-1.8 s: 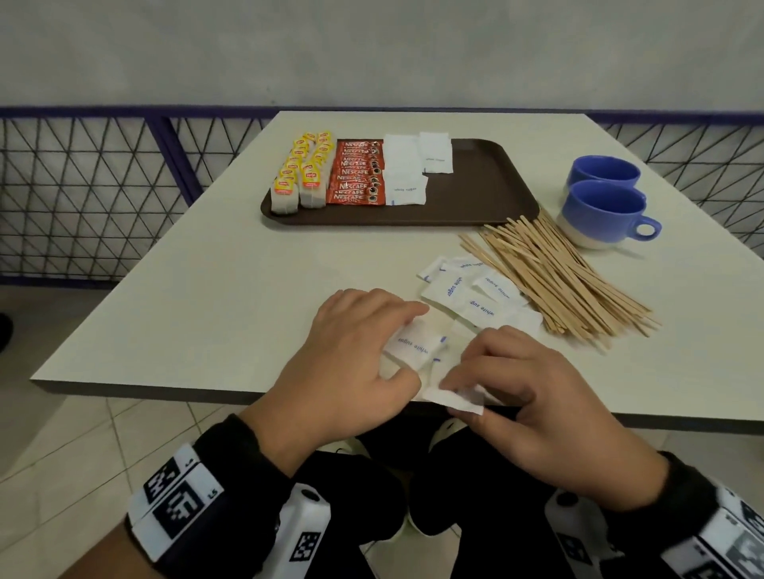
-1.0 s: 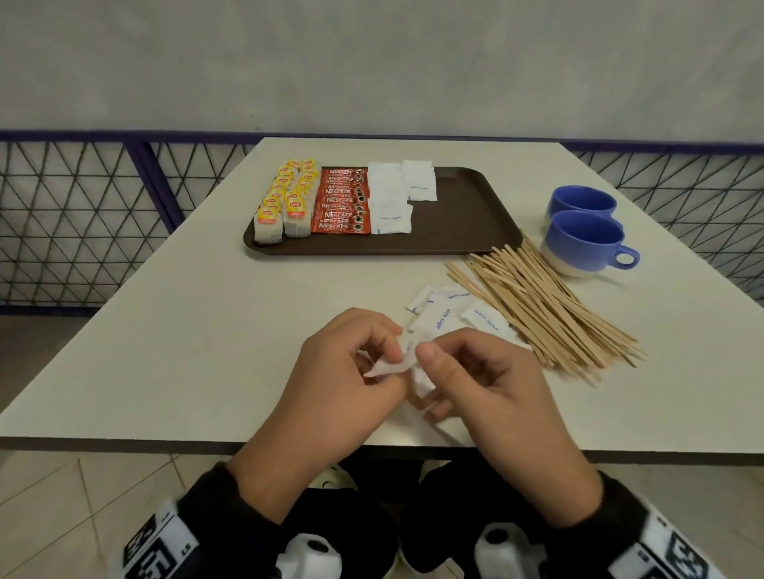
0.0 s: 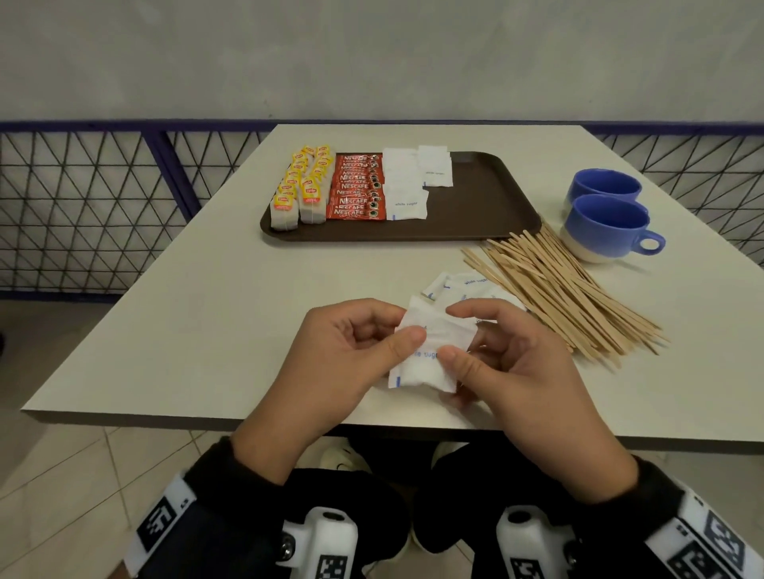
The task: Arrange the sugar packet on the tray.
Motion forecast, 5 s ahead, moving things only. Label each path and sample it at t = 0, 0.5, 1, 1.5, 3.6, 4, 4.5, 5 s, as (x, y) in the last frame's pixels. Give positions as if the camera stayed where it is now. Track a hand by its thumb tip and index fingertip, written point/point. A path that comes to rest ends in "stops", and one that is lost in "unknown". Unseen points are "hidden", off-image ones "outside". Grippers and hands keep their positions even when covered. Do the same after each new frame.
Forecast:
white sugar packet stack: (430, 347) (439, 349) (443, 350) (446, 355) (438, 178) stops
white sugar packet stack: hidden hidden hidden hidden hidden (495, 334) (445, 388) (457, 295)
left hand: (414, 340)/(417, 326) (420, 338)/(414, 337) (420, 341)/(413, 355) (421, 341)/(414, 353) (372, 234)/(365, 242) (401, 274)/(383, 249) (446, 403)/(457, 330) (422, 339)/(418, 305)
right hand: (441, 351)/(448, 313) (447, 353)/(445, 319) (455, 346)/(446, 326) (450, 350)/(438, 347) (442, 185)/(450, 170) (438, 242)/(438, 240) (461, 409)/(431, 384) (472, 311)/(468, 298)

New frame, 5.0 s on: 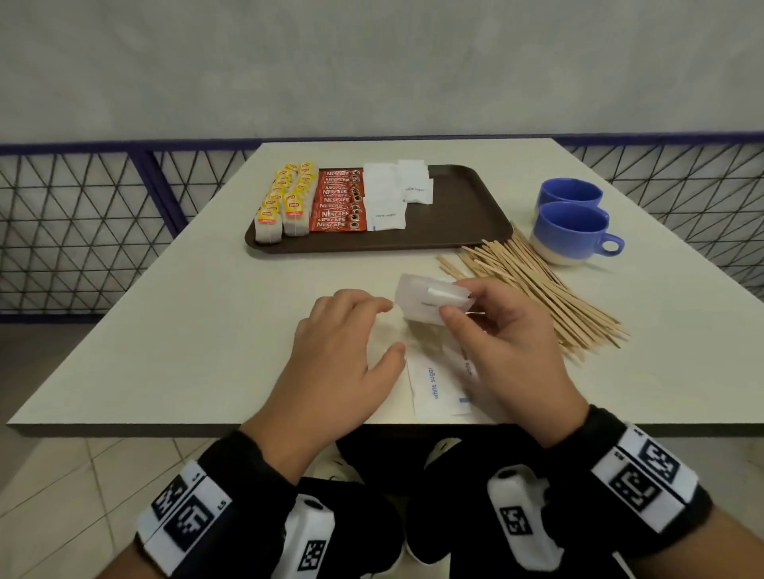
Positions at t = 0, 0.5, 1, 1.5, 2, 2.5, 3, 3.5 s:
white sugar packet stack: (431, 298) (435, 299) (446, 294) (430, 319) (457, 298) (436, 316) (447, 318) (440, 318)
left hand: (399, 341)/(395, 309) (426, 315)/(421, 277) (398, 280)/(411, 281) (422, 312)/(411, 269) (414, 319)/(403, 267) (404, 309)/(401, 273) (404, 315)/(411, 289) (416, 326)/(417, 293)
right hand: (443, 312)/(439, 300) (446, 312)/(452, 280) (451, 313)/(456, 299) (447, 334)/(456, 286) (487, 293)/(511, 272) (472, 326)/(459, 330) (453, 315)/(449, 300) (438, 321)/(441, 288)

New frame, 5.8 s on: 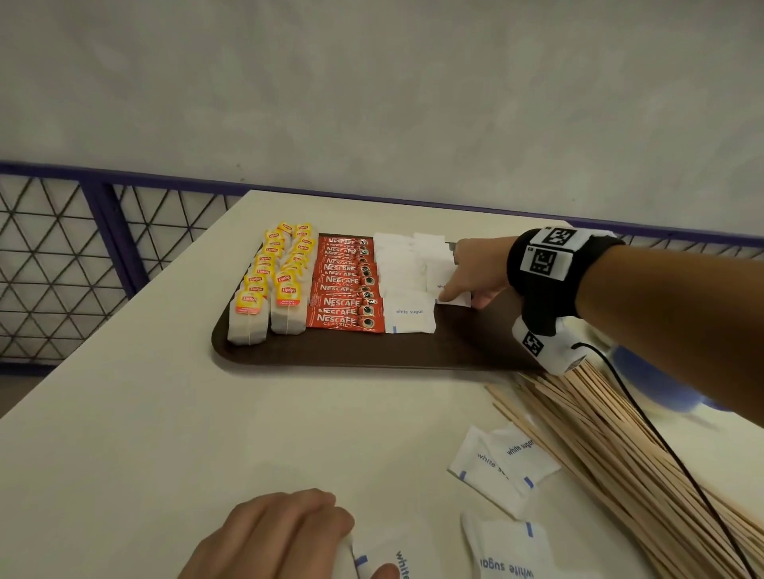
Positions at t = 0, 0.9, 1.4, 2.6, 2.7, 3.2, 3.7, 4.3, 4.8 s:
white sugar packet stack: hidden outside outside (475, 554) (472, 546) (493, 543) (483, 554) outside (493, 474)
left hand: outside outside outside outside outside outside/(470, 498) outside/(487, 512) outside outside
right hand: (442, 300)/(460, 289) outside outside outside outside/(565, 531) outside/(554, 576) outside outside (518, 503)/(524, 508)

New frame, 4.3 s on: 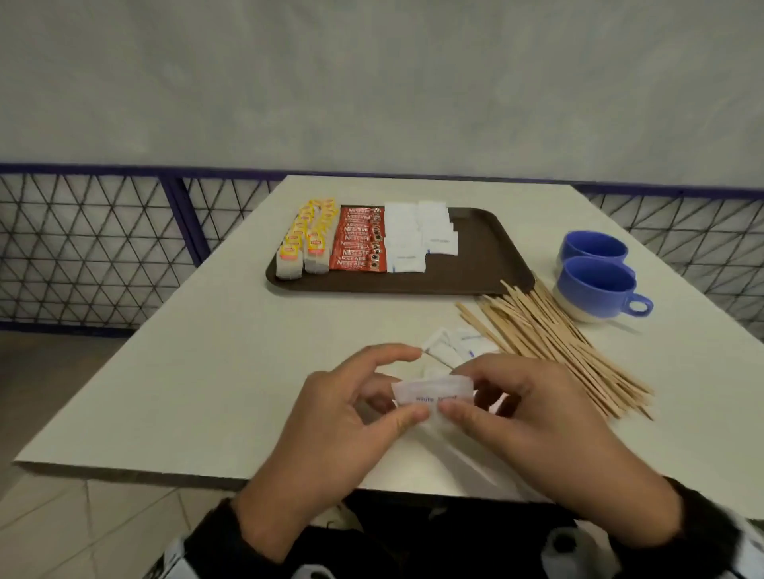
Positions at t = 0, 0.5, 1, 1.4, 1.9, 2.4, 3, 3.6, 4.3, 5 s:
white sugar packet stack: (433, 393) (444, 343) hidden hidden hidden (442, 249) stops
white sugar packet stack: hidden hidden hidden hidden hidden hidden (413, 405) (454, 404) (433, 391) (412, 388)
left hand: (430, 410)/(424, 350) (416, 406)/(398, 340) unknown
right hand: (444, 398)/(438, 398) (432, 328)/(436, 332) unknown

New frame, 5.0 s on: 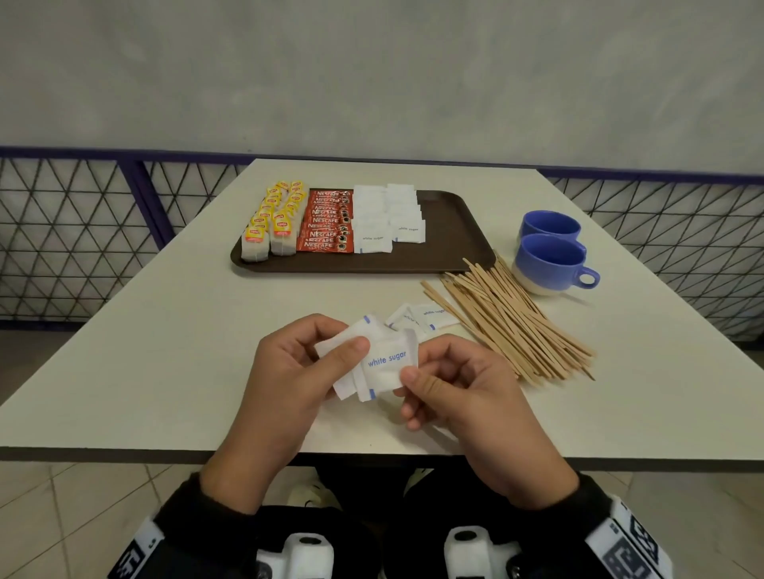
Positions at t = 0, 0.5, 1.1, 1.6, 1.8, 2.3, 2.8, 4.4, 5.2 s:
white sugar packet stack: (371, 358) (365, 345) (387, 343) (394, 344) (390, 348) (388, 357) (391, 361) hidden hidden
left hand: (375, 349)/(360, 349) (368, 354)/(339, 326) (362, 341)/(383, 341) (383, 361)/(381, 328) (380, 358)/(381, 336) (376, 347)/(361, 362) (387, 369)/(384, 354) unknown
right hand: (405, 376)/(410, 373) (411, 371)/(428, 373) (400, 365)/(415, 352) (411, 353)/(406, 367) (409, 359)/(403, 358) (406, 362)/(407, 371) (411, 363)/(401, 354) unknown

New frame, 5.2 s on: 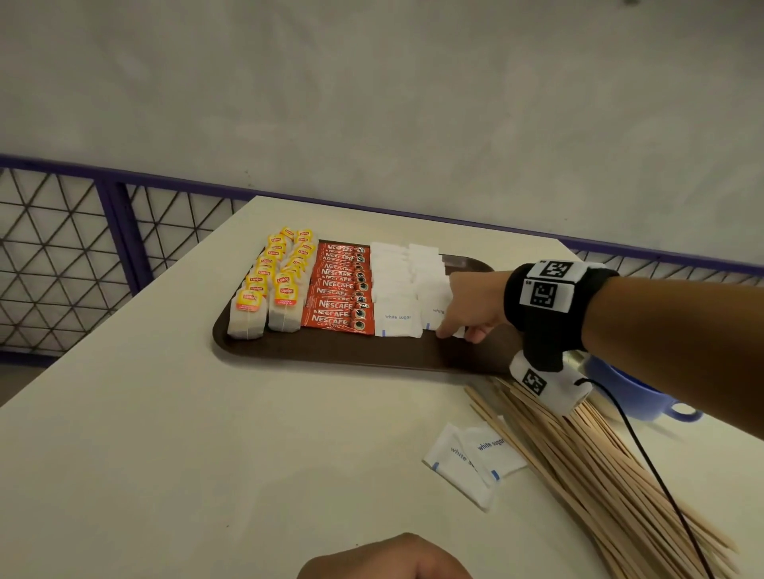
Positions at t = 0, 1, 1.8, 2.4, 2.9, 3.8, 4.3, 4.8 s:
white sugar packet: (460, 466) (460, 466) (460, 466) (460, 466) (460, 466) outside outside outside
white sugar packet: (497, 450) (497, 450) (497, 450) (497, 450) (497, 450) outside outside outside
wooden stir stick: hidden hidden hidden hidden hidden outside outside (580, 545)

